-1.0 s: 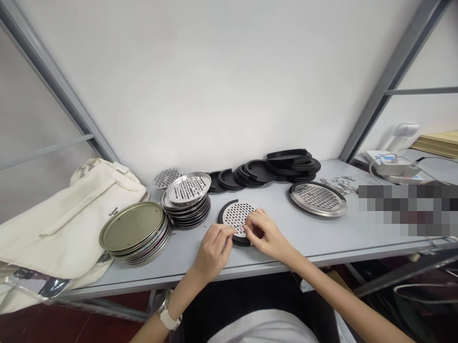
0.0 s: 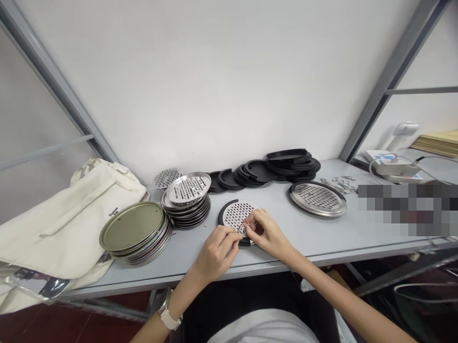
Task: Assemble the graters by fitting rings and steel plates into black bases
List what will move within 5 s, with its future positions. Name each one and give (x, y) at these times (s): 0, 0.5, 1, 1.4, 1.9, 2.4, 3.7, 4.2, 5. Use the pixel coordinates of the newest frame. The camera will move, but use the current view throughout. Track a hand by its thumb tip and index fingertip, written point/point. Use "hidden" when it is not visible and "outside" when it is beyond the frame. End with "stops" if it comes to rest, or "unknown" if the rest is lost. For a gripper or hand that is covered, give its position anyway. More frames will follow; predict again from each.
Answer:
small metal wire clip: (243, 232) (245, 232) (239, 232) (239, 232) (241, 232) (241, 233) hidden (225, 231) (241, 212)
left hand: (235, 242)/(243, 239) (237, 244)/(246, 238) (235, 237)/(239, 232) (234, 236)/(239, 235) (235, 237)/(241, 232) (237, 239)/(242, 235) (231, 235)/(236, 233) (224, 232)/(228, 232) (241, 212)/(238, 212)
right hand: (248, 225)/(249, 229) (250, 224)/(251, 226) (246, 231)/(249, 233) (245, 234)/(246, 237) (246, 230)/(251, 236) (247, 226)/(250, 232) unknown

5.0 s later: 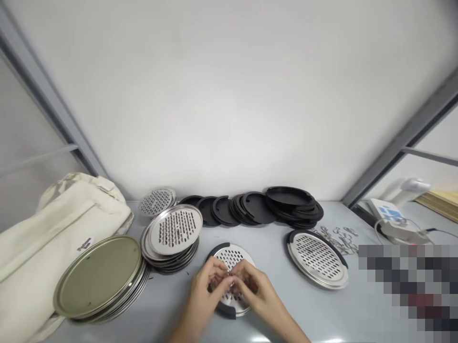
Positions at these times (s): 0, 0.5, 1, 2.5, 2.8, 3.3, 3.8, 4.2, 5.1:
small metal wire clip: (231, 276) (253, 272) (262, 269) (274, 275) (272, 274) (256, 271) (256, 271) (257, 272) (240, 245)
left hand: (230, 276)/(227, 272) (222, 277)/(224, 271) (234, 326)/(222, 266) (211, 302)/(210, 278) (203, 282)/(202, 262) (207, 276)/(208, 285) (211, 283)/(208, 273) (217, 288)/(218, 277) (236, 245)/(235, 249)
right hand: (234, 276)/(232, 278) (254, 278)/(251, 276) (264, 273)/(260, 274) (279, 278)/(273, 276) (275, 276)/(270, 279) (261, 272)/(257, 275) (261, 271)/(258, 275) (263, 274)/(258, 274) (245, 243)/(243, 246)

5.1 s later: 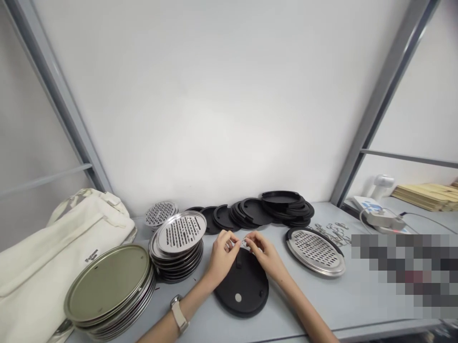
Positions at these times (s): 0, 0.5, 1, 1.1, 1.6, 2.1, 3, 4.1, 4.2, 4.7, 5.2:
round steel grater with black base: (240, 282) (240, 282) (240, 282) (240, 282) (242, 281) (239, 282) (230, 283) stops
small metal wire clip: (243, 242) (243, 243) (248, 240) (253, 237) (246, 241) (246, 241) (242, 251) (243, 254) stops
left hand: (240, 242)/(239, 246) (243, 245)/(242, 246) (236, 243)/(238, 243) (236, 246)/(237, 243) (241, 257)/(236, 249) (239, 259)/(235, 258) (241, 263)/(239, 258) stops
right hand: (247, 238)/(246, 243) (244, 240)/(239, 239) (250, 236)/(246, 241) (254, 235)/(251, 241) (249, 243)/(250, 251) (249, 243)/(250, 252) (245, 251)/(245, 263) (245, 255)/(255, 268) (245, 256)/(256, 268) (245, 257)/(258, 265) (245, 257)/(260, 264)

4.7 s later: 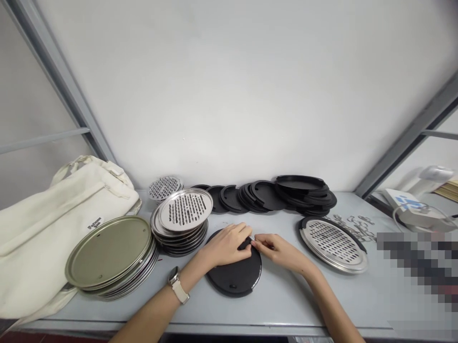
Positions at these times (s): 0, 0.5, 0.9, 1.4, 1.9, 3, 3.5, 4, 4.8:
left hand: (248, 245)/(248, 244) (250, 245)/(249, 242) (251, 245)/(254, 239) (250, 244)/(254, 241) (250, 245)/(255, 237) (250, 247)/(255, 242) (250, 246)/(259, 244) (250, 246)/(252, 240) (251, 247)/(248, 235)

